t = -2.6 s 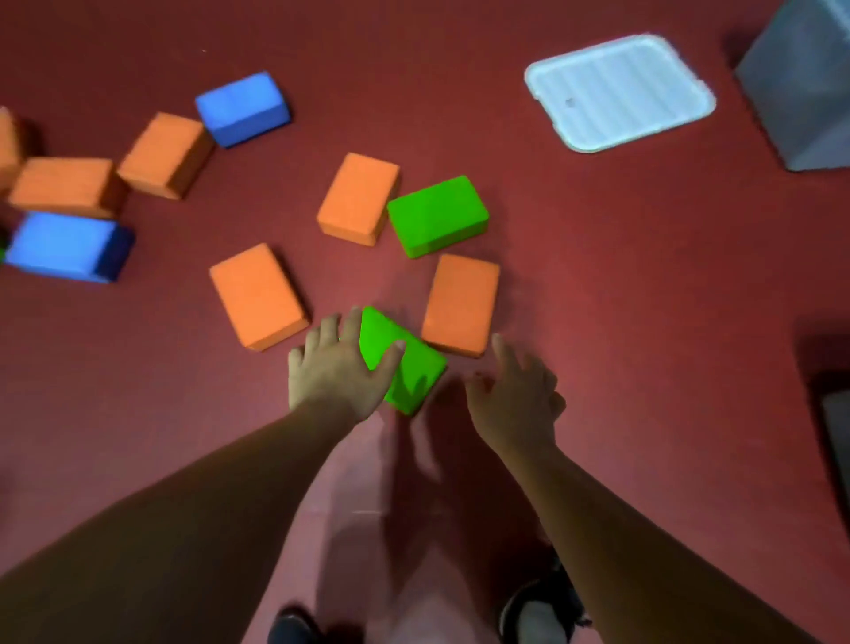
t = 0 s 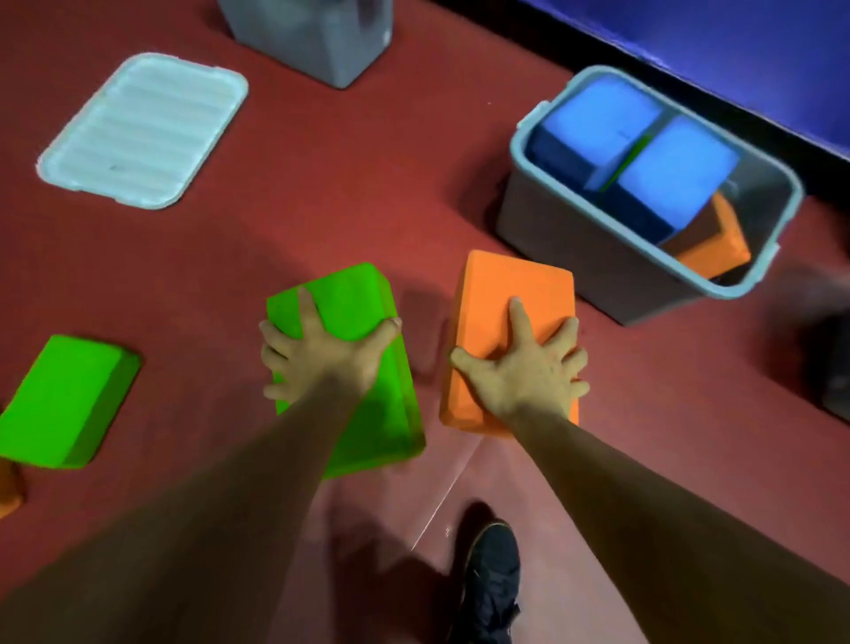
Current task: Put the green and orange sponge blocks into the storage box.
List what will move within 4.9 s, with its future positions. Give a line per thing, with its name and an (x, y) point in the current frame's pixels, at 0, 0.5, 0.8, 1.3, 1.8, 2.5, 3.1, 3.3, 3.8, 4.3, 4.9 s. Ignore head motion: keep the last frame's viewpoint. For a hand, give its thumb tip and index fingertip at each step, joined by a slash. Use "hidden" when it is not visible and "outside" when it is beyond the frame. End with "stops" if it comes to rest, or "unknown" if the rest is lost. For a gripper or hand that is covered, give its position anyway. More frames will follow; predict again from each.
green sponge block: hidden (535, 218) (569, 163) (611, 126) (615, 132) (615, 132) hidden hidden hidden hidden hidden

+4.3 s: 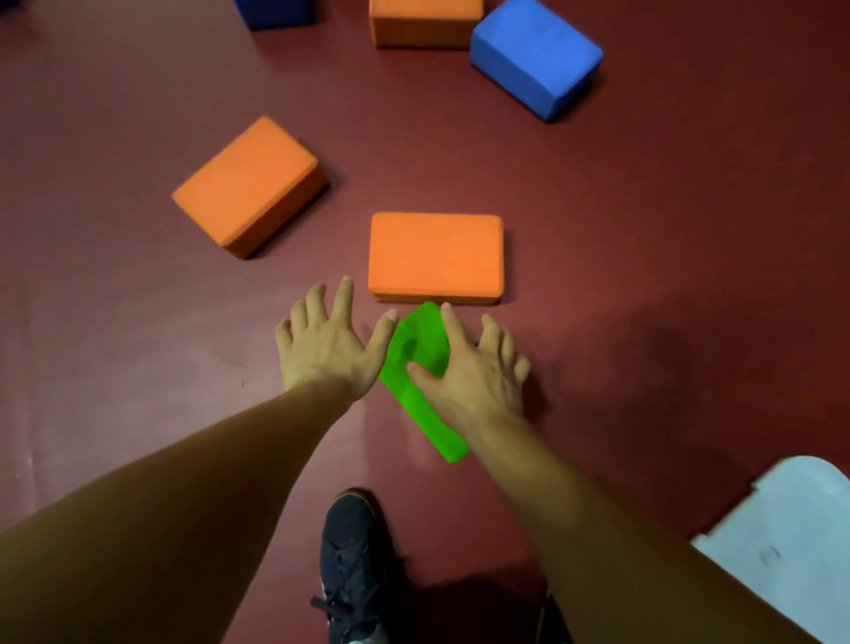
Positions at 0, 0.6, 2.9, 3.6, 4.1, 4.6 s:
green sponge block: (438, 381) (438, 381) (652, 332) outside outside outside
orange sponge block: (436, 256) (436, 256) hidden outside outside outside
left hand: (389, 310)/(341, 275) (380, 350)/(340, 327) unknown
right hand: (410, 361)/(450, 300) (394, 411)/(422, 337) (629, 297)/(733, 272) outside unknown

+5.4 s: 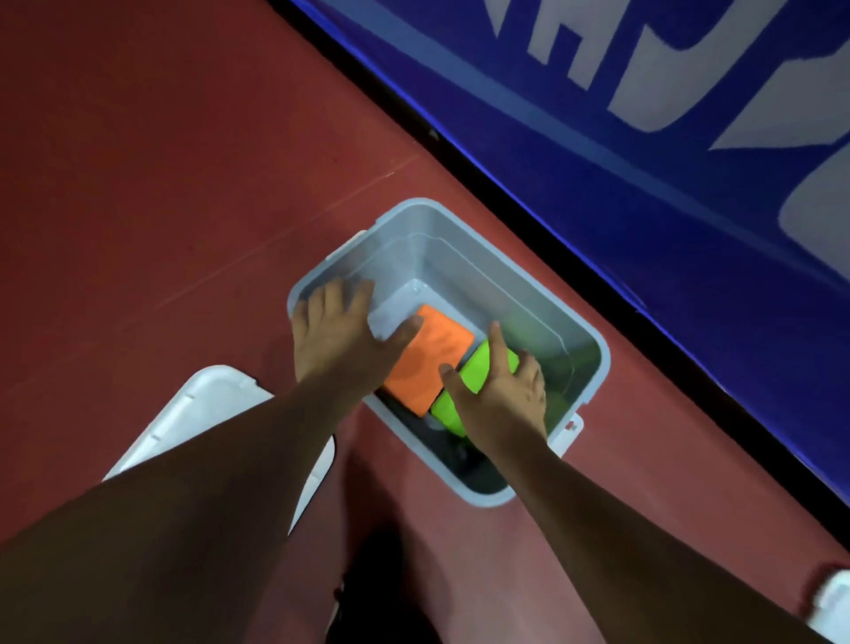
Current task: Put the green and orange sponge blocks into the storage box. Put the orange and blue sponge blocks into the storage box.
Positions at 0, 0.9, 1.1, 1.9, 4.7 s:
left hand: (415, 321)/(368, 285) outside outside unknown
right hand: (449, 362)/(499, 319) outside outside outside outside

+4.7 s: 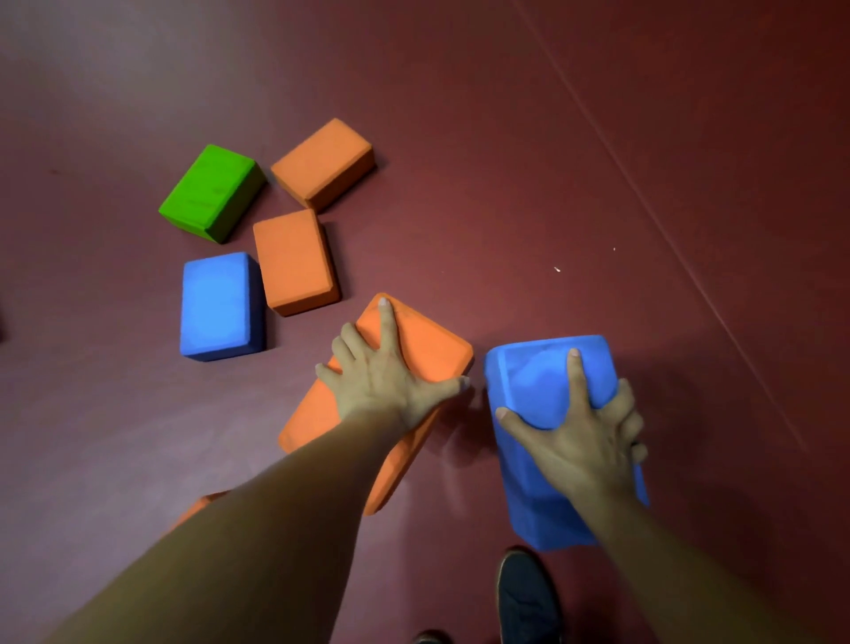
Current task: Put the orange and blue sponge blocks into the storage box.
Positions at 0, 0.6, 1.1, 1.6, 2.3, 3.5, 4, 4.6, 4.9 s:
blue sponge block: (564, 438) (492, 554) outside hidden hidden hidden hidden hidden hidden
orange sponge block: (377, 398) (288, 527) outside hidden hidden hidden hidden hidden hidden
left hand: (472, 380)/(377, 300) (397, 524)/(304, 403) unknown
right hand: (496, 412)/(579, 354) (431, 515)/(538, 469) outside unknown

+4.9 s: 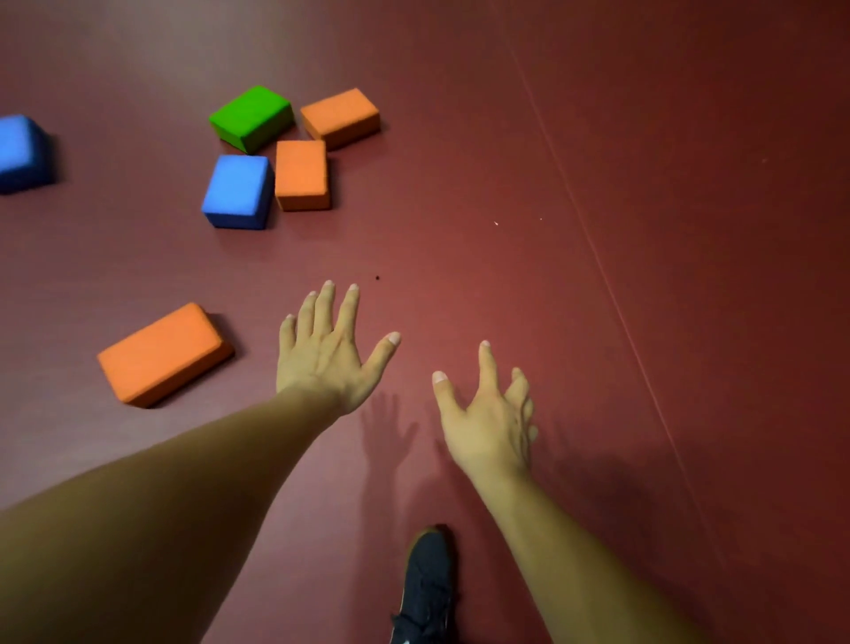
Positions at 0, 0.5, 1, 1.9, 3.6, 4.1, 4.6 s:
orange sponge block: (303, 174) (303, 174) (303, 174) (303, 174) (305, 179) (306, 169) (304, 199)
orange sponge block: (340, 118) (340, 118) (340, 118) (340, 118) (345, 116) (325, 97) (273, 103)
left hand: (392, 331)/(351, 282) (386, 202)/(348, 179) (351, 98)/(319, 87) (314, 54)/(279, 59) (327, 143)/(282, 146) (305, 123)/(258, 142) (261, 142)/(227, 188)
right hand: (440, 371)/(491, 338) (429, 230)/(461, 211) (380, 106)/(401, 92) (345, 59)/(344, 47) (335, 124)/(315, 107) (307, 101)/(289, 87) (265, 111)/(218, 101)

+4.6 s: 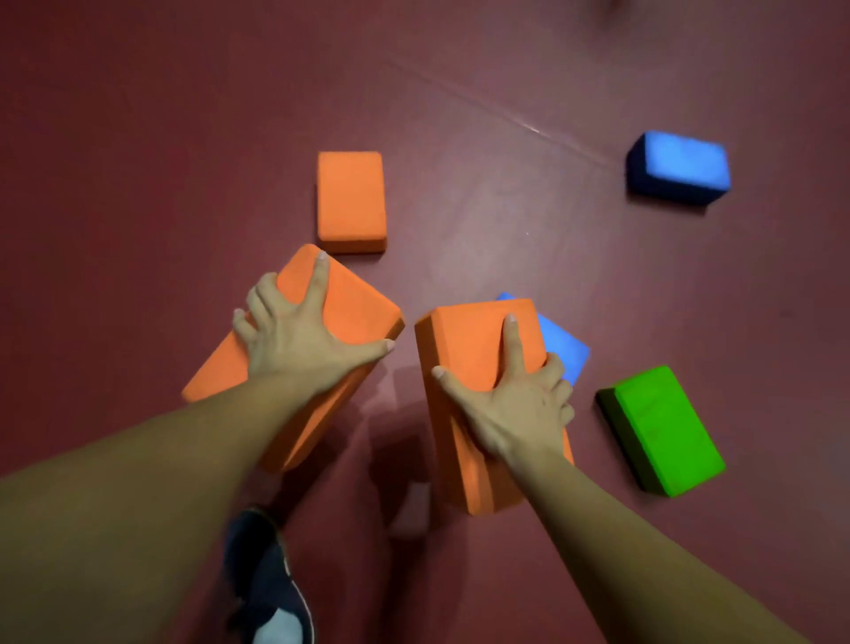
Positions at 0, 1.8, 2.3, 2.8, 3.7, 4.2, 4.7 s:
orange sponge block: (295, 356) hidden hidden outside outside outside hidden
orange sponge block: (493, 404) outside outside outside outside outside hidden
right hand: (432, 365)/(512, 316) outside outside outside outside outside outside

